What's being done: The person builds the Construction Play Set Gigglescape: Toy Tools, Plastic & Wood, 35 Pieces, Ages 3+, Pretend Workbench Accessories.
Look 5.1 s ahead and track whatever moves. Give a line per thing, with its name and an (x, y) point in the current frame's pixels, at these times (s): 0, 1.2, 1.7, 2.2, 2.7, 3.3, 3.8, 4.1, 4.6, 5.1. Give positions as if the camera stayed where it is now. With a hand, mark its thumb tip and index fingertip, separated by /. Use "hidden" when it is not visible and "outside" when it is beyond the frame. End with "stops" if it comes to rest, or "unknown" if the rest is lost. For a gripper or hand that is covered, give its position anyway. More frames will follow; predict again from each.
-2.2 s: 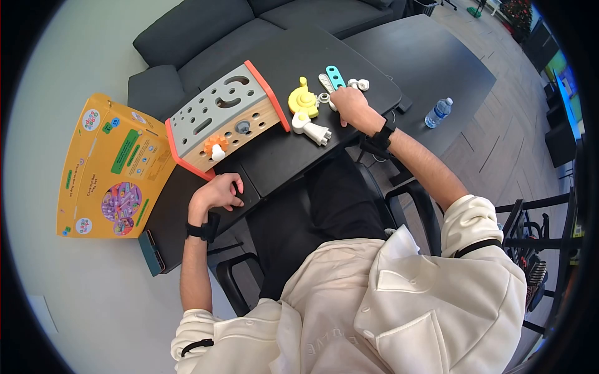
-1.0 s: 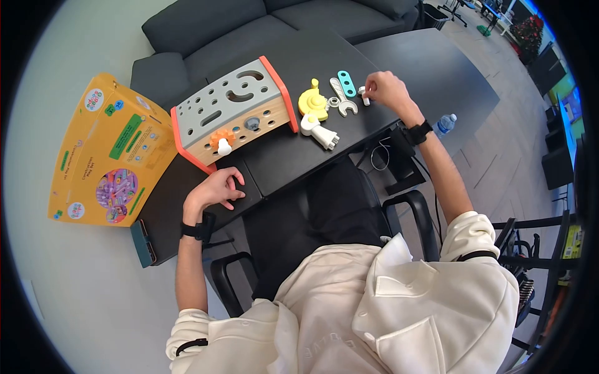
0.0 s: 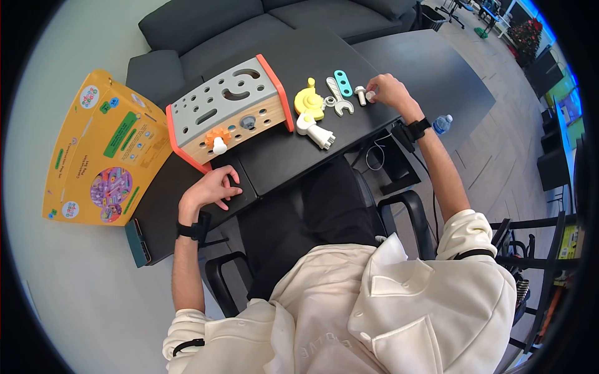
long white toy bolt: (361, 95) (361, 95) (357, 95) (340, 71) (261, 76) (257, 79) (257, 82) stops
right hand: (374, 99)/(369, 87) (369, 87)/(366, 79) (361, 92)/(357, 80) (343, 61)/(336, 57) (272, 71)/(253, 67) (262, 71)/(248, 72) (237, 76)/(241, 60) (253, 65)/(263, 52) (248, 69)/(268, 58) (247, 68)/(262, 61)

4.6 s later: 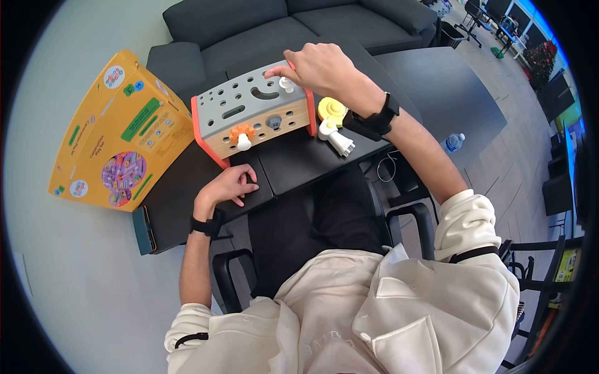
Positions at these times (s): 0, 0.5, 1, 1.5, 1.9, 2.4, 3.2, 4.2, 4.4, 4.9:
yellow and white toy circular saw: (331, 120) (331, 120) (331, 120) (331, 120) (331, 120) (331, 120) (332, 114) (335, 117) (337, 119) (345, 114)
left hand: (257, 186)/(253, 181) (257, 185)/(252, 182) (270, 180)/(269, 178) (291, 101)/(278, 58) (289, 104)/(267, 55) (291, 106)/(272, 53) (349, 146)/(360, 143) (348, 147)/(334, 136) (342, 147)/(331, 139) (350, 131)/(339, 129)
right hand: (281, 71)/(301, 62) (282, 69)/(295, 64) (367, 80)/(375, 89) (347, 102)/(346, 96) (348, 102)/(345, 97) (383, 95)/(377, 92) (382, 108)/(378, 98) (369, 116)/(378, 99) stops

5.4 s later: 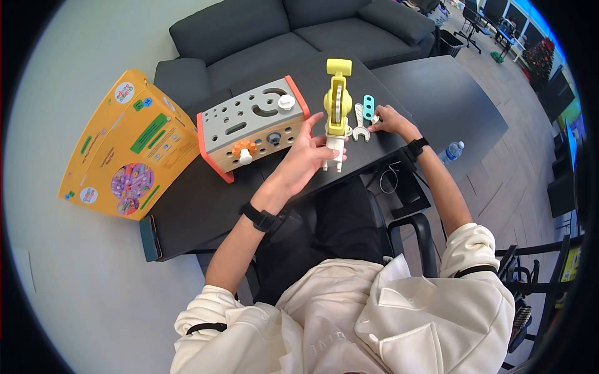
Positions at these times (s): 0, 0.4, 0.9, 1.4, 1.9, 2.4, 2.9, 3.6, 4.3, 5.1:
short white toy bolt: (374, 119) (375, 120) (375, 118) (382, 111) (382, 114) (382, 113) (376, 98) (379, 106) (381, 114) (381, 115)
yellow and white toy circular saw: (337, 115) (345, 127) (194, 101) (194, 105) stops
left hand: (337, 145)/(330, 116) (342, 155)/(334, 126) (203, 95)/(198, 84) (200, 101)/(196, 87) (202, 104)/(204, 95) (203, 106)/(205, 98) (212, 111)/(209, 101) (213, 112)/(206, 104) (214, 112)/(206, 104) (186, 122)/(199, 123)
right hand: (367, 129)/(374, 113) (368, 129)/(376, 113) (368, 129)/(375, 113) (371, 114)/(377, 113) (375, 116)/(375, 113) (376, 115)/(377, 112) (373, 102)/(371, 95) (377, 108)/(377, 99) (380, 116)/(380, 110) (379, 118)/(379, 112)

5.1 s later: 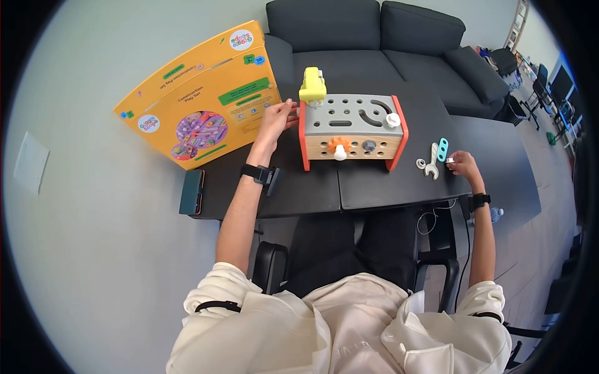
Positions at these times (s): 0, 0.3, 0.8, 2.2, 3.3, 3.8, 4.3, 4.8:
left hand: (288, 96)/(297, 103) (294, 100)/(300, 101) (295, 111)/(302, 103) (300, 110)/(302, 107) (313, 126)/(310, 119) (310, 128)/(309, 117) (288, 124)/(292, 117) (390, 198)/(397, 197)
right hand: (448, 162)/(449, 157) (448, 162)/(450, 158) (449, 161)/(451, 157) (443, 171)/(449, 158) (445, 164)/(451, 154) (444, 168)/(452, 154) (445, 169)/(454, 153) (436, 179)/(433, 152)

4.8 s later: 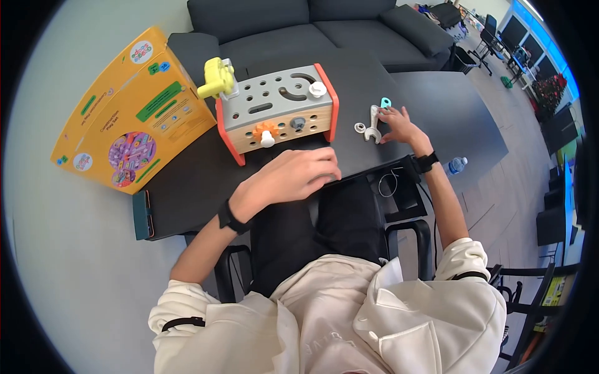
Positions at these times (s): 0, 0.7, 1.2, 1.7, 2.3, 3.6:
teal three-hole plate: (386, 106) (374, 115) (373, 114) (379, 105) (272, 111) (246, 104)
left hand: (327, 177)/(335, 174) (346, 174)/(354, 172) (345, 162)/(350, 159) (342, 158)/(349, 151) (271, 116)/(272, 98) (351, 152)/(359, 140)
right hand: (384, 142)/(376, 114) (377, 126)/(375, 115) (373, 128)/(374, 114) (382, 120)/(382, 103) (304, 125)/(283, 110) (374, 142)/(360, 124)

